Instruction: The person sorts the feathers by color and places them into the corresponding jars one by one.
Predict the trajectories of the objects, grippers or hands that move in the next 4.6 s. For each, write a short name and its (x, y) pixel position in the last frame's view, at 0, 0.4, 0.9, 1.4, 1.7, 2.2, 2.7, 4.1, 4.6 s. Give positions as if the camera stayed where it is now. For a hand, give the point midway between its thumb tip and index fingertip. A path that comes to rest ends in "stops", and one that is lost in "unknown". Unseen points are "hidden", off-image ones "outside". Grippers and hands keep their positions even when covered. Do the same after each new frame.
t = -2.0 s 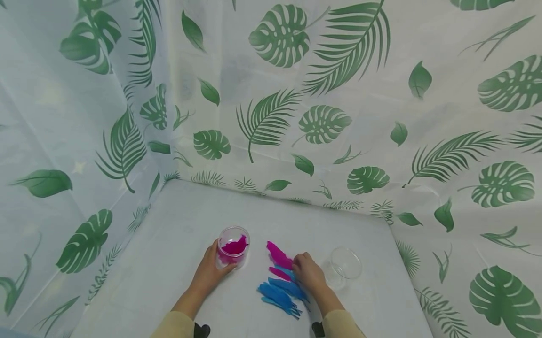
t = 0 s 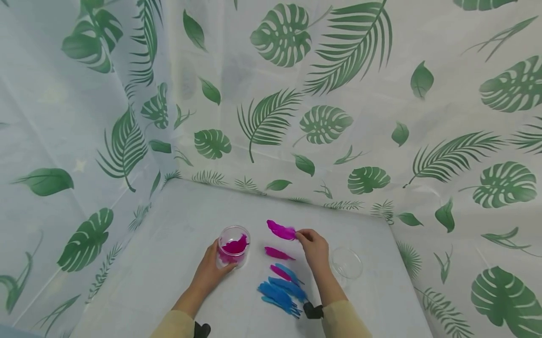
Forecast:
broad pink feather: (281, 230) (271, 211) (249, 226) (235, 246) (232, 248) hidden hidden hidden hidden
slim pink feather: (277, 253) (277, 253) (277, 253) (277, 253) (277, 253) (277, 253) (277, 253) (282, 234) (274, 210)
right hand: (305, 232) (296, 213) (273, 222) (252, 238) (248, 242) (279, 221) (299, 254) (303, 240) (298, 217)

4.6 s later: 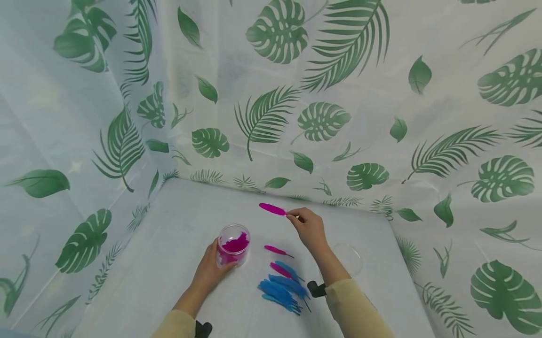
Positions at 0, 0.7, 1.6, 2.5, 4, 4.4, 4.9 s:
slim pink feather: (273, 208) (248, 228) (235, 243) hidden hidden hidden hidden
slim pink feather: (276, 250) (276, 250) (276, 250) (276, 250) (282, 245) (281, 247) (270, 218)
right hand: (297, 215) (272, 228) (250, 238) (283, 222) (301, 254) (303, 251) (294, 222)

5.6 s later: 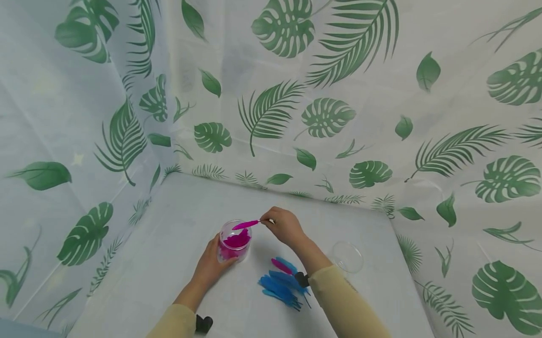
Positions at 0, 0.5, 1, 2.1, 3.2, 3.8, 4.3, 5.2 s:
slim pink feather: (246, 224) (240, 233) (236, 241) hidden hidden hidden hidden hidden
slim pink feather: (282, 266) (282, 266) (282, 266) (282, 266) (287, 254) (289, 248) (284, 229) (254, 223)
right hand: (271, 222) (262, 227) (253, 235) (299, 249) (308, 265) (312, 258) (309, 239) (281, 225)

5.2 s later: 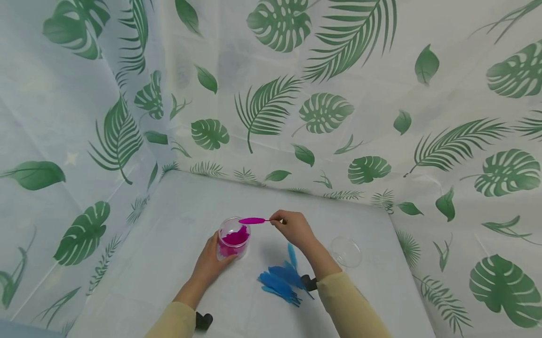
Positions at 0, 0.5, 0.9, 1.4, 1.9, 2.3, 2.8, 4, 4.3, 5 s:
slim pink feather: (252, 221) (239, 235) (234, 240) hidden hidden hidden hidden hidden hidden hidden
left hand: (238, 242) (238, 242) (238, 242) (238, 243) (238, 243) (238, 244) (238, 244) (310, 276) (311, 284) (312, 276)
right hand: (279, 222) (255, 232) (248, 237) (278, 220) (370, 246) (356, 258) (354, 261) (355, 266) stops

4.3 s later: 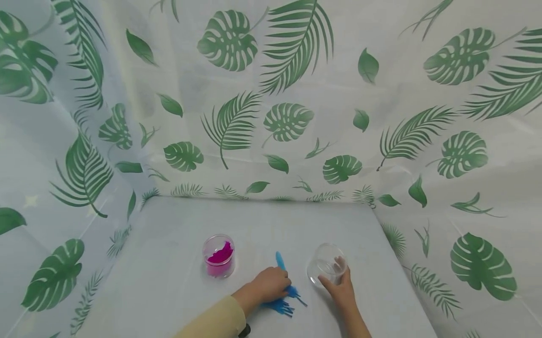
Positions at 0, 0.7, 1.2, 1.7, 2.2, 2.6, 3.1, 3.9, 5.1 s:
blue feather: (288, 287) (286, 281) (294, 261) (327, 256) (329, 267) (328, 269) (322, 273) stops
left hand: (298, 289) (298, 281) (309, 258) (340, 250) (336, 265) (336, 267) (321, 247) (294, 279) (293, 273)

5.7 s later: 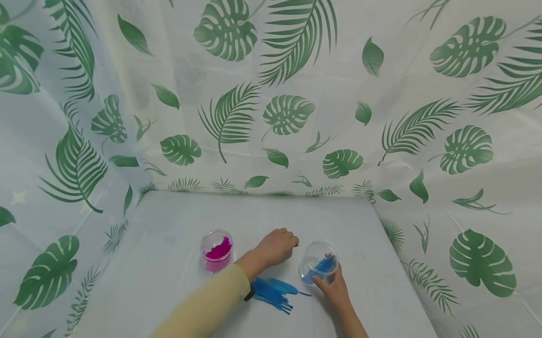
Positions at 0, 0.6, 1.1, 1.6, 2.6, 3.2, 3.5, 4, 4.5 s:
slim light blue feather: hidden (307, 247) (323, 262) (327, 263) hidden hidden hidden hidden hidden
long-quilled blue feather: (283, 286) (283, 286) (283, 286) (283, 286) (283, 286) (285, 286) (286, 286) (287, 283) (285, 260)
left hand: (303, 246) (324, 234) (335, 245) (332, 256) (312, 252) (307, 291) (307, 289) (307, 287) (301, 259)

